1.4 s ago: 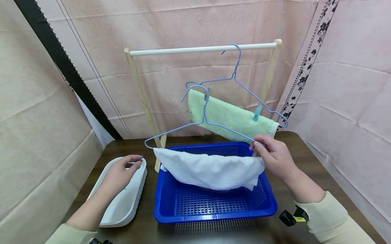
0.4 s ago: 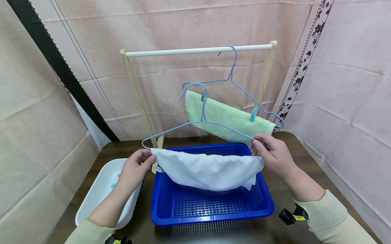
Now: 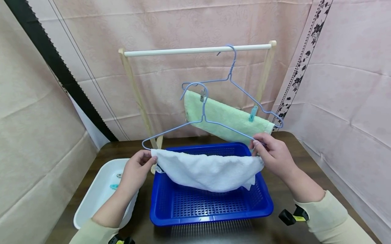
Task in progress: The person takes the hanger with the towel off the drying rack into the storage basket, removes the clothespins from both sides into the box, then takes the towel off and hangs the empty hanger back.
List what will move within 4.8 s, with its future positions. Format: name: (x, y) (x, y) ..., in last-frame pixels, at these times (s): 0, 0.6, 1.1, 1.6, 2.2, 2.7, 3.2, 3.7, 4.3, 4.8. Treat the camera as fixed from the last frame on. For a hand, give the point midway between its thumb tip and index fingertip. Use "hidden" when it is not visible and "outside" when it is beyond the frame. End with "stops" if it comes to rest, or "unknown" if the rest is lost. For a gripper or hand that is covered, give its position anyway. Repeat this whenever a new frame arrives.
left hand: (154, 156) (157, 161) (162, 165) (166, 168) (170, 174) (171, 177) (173, 179) (175, 182) (178, 186) (179, 190)

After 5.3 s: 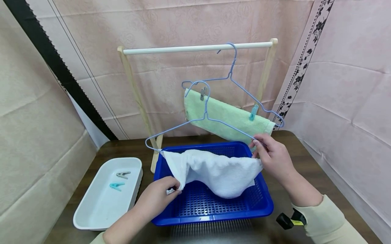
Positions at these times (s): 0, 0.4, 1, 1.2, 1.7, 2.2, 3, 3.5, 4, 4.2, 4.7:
left hand: (179, 192) (176, 193) (172, 187) (172, 184) (163, 165) (161, 150) (168, 157) (171, 164) (173, 170) (174, 173) (178, 177)

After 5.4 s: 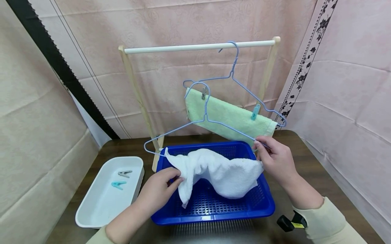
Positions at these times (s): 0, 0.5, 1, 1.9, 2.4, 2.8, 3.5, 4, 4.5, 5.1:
blue wire hanger: (206, 120) (207, 119) (207, 119) (209, 114) (210, 113) (208, 114) stops
left hand: (182, 181) (183, 183) (183, 186) (182, 189) (180, 190) (173, 186) (161, 166) (162, 152) (167, 152) (170, 157)

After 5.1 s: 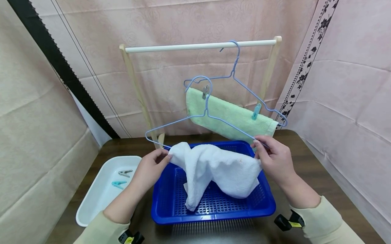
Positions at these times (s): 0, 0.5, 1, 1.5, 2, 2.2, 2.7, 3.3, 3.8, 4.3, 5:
left hand: (170, 156) (172, 164) (174, 171) (175, 174) (175, 172) (175, 169) (177, 154) (177, 155) (175, 158) (171, 160) (171, 160)

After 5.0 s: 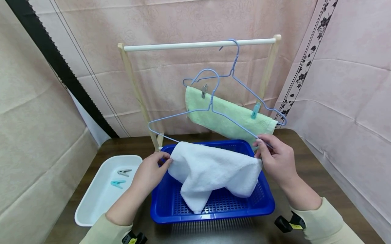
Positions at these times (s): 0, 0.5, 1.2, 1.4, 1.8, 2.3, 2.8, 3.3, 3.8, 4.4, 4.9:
blue wire hanger: (211, 110) (209, 111) (208, 113) (209, 113) (212, 111) (216, 109) (216, 108) (217, 107) (218, 107) (217, 109) (216, 110)
white towel: (212, 171) (212, 172) (213, 172) (213, 172) (214, 173) (214, 174) (213, 174) (210, 181) (211, 187) stops
left hand: (170, 160) (175, 152) (178, 148) (178, 150) (178, 154) (177, 158) (176, 160) (177, 163) (178, 168) (180, 173) (175, 166)

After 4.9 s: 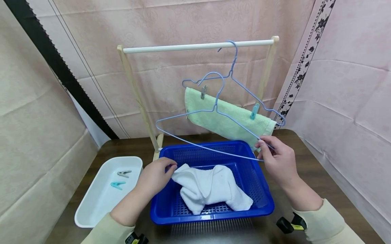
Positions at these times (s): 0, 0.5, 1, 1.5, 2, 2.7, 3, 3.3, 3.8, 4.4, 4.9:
blue wire hanger: (215, 110) (214, 104) (210, 91) (205, 78) (197, 70) (185, 65) (178, 67) (175, 70) (173, 75) (171, 80) (171, 80)
left hand: (175, 166) (158, 144) (144, 127) (134, 111) (135, 103) (139, 100) (141, 102) stops
right hand: (257, 141) (257, 134) (256, 119) (250, 105) (241, 96) (225, 91) (217, 92) (212, 94) (210, 97) (208, 101) (210, 104)

